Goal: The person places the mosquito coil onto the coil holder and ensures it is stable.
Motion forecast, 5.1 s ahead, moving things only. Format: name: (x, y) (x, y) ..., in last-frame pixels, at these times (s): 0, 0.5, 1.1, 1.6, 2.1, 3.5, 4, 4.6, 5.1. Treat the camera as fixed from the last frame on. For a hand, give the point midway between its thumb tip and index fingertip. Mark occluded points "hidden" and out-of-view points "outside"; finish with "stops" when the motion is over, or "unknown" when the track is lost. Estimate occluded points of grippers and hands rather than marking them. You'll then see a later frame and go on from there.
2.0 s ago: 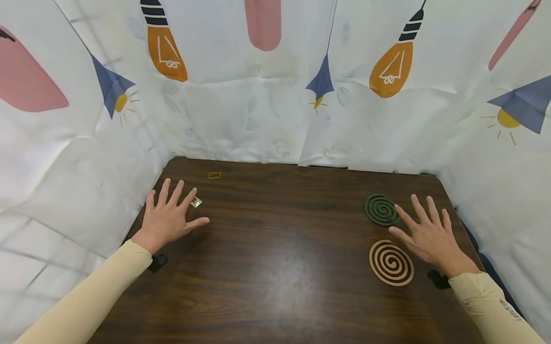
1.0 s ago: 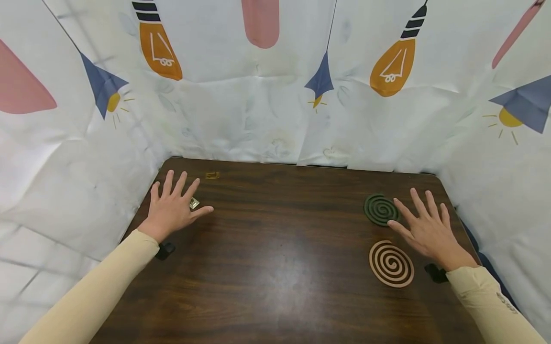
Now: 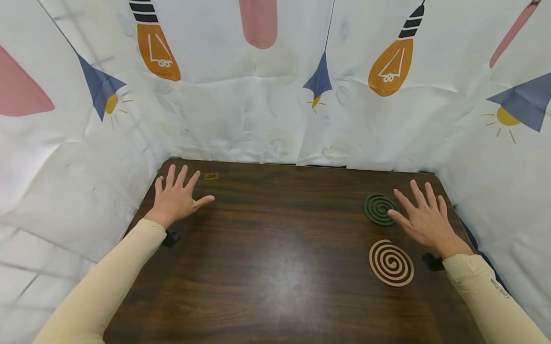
dark gold metal coil holder: (212, 176) (212, 176) (212, 176) (212, 176) (213, 175) (218, 177) (221, 178) (224, 179) (229, 181)
right hand: (389, 201) (389, 200) (393, 195) (402, 196) (397, 202) (386, 208) (387, 208) (384, 205) (383, 203)

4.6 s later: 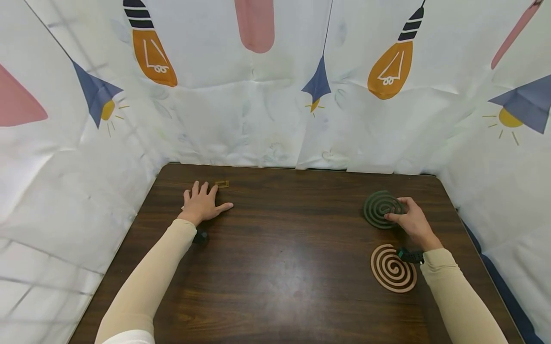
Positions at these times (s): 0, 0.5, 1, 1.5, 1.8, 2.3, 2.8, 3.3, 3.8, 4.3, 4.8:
green mosquito coil: (382, 209) (381, 208) (380, 206) (382, 203) (379, 202) (372, 200) (364, 201) (357, 199) (344, 198) (332, 197) (323, 196)
dark gold metal coil holder: (222, 183) (227, 185) (234, 189) (239, 191) (241, 193) (245, 195) (248, 197) (255, 199) (262, 200) (270, 201) (276, 200)
left hand: (212, 195) (218, 197) (224, 201) (228, 203) (231, 205) (235, 207) (239, 210) (245, 213) unknown
right hand: (385, 208) (383, 206) (381, 204) (380, 203) (378, 202) (371, 200) (361, 198) (353, 196) (341, 195) (330, 193) (321, 190)

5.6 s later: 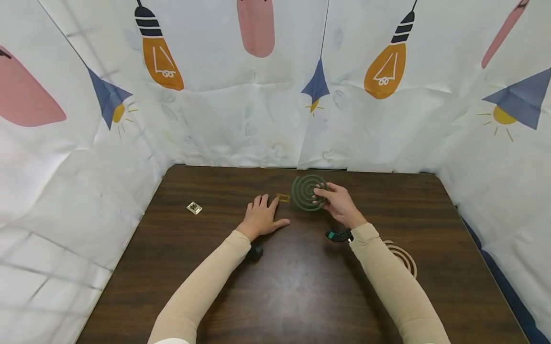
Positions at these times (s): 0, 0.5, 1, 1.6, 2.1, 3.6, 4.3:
green mosquito coil: (309, 192) (303, 192) (295, 191) (289, 191) stops
right hand: (308, 188) (301, 187) (293, 188) (287, 187) (283, 189) stops

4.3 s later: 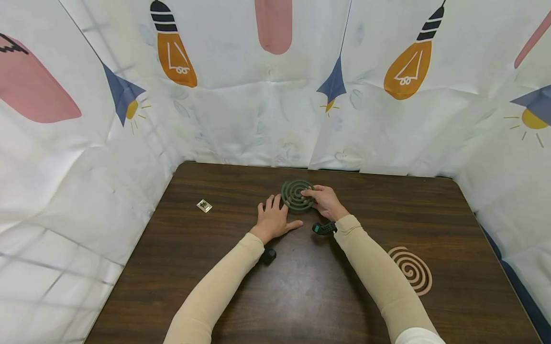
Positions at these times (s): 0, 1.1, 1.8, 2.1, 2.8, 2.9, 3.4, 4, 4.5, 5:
left hand: (287, 214) (287, 214) (287, 214) (287, 214) (287, 214) (287, 214) (287, 215) (286, 215) (282, 216) (274, 213)
right hand: (295, 191) (295, 190) (296, 191) (296, 191) (295, 192) (296, 191) (297, 191) (308, 190) (318, 190) (325, 191)

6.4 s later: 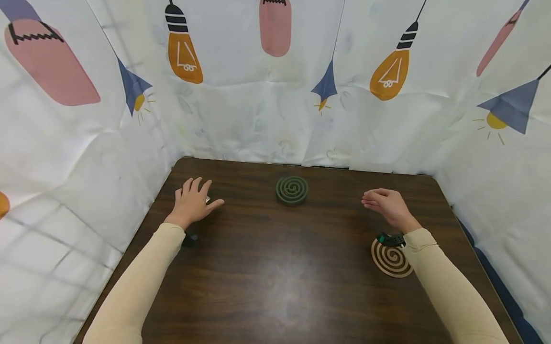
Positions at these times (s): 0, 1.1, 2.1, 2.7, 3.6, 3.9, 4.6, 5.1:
tan mosquito coil: (393, 256) (393, 256) (393, 256) (392, 254) (392, 254) (390, 250) (386, 243) (383, 242)
left hand: (205, 191) (188, 203) (192, 205) (191, 207) (192, 210) (193, 211) (196, 214) (197, 216)
right hand: (360, 194) (393, 223) (399, 242) (397, 250) (396, 252) (394, 251) (384, 243) (381, 240)

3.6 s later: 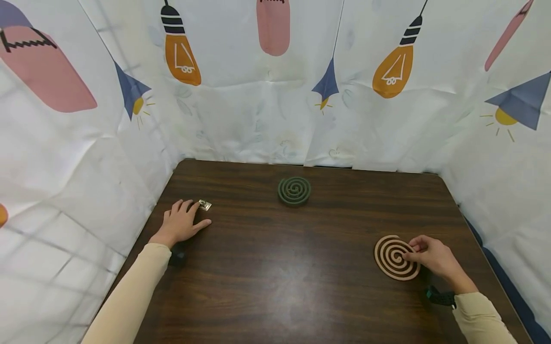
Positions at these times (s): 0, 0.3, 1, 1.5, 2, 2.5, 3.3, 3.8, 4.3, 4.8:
tan mosquito coil: (397, 257) (395, 252) (390, 246) (387, 244) (386, 244) (383, 242) (371, 233) (361, 230) (347, 226) (338, 224)
shiny silver metal coil holder: (204, 204) (204, 206) (207, 207) (209, 209) (208, 212) (209, 212) (218, 215) (224, 218) (230, 219) (237, 220)
left hand: (193, 213) (194, 213) (197, 217) (198, 218) (197, 221) (198, 224) (208, 226) (215, 228) (220, 230) (228, 232)
right hand: (402, 254) (399, 252) (389, 245) (386, 242) (384, 240) (382, 240) (371, 231) (360, 226) (345, 222) (336, 221)

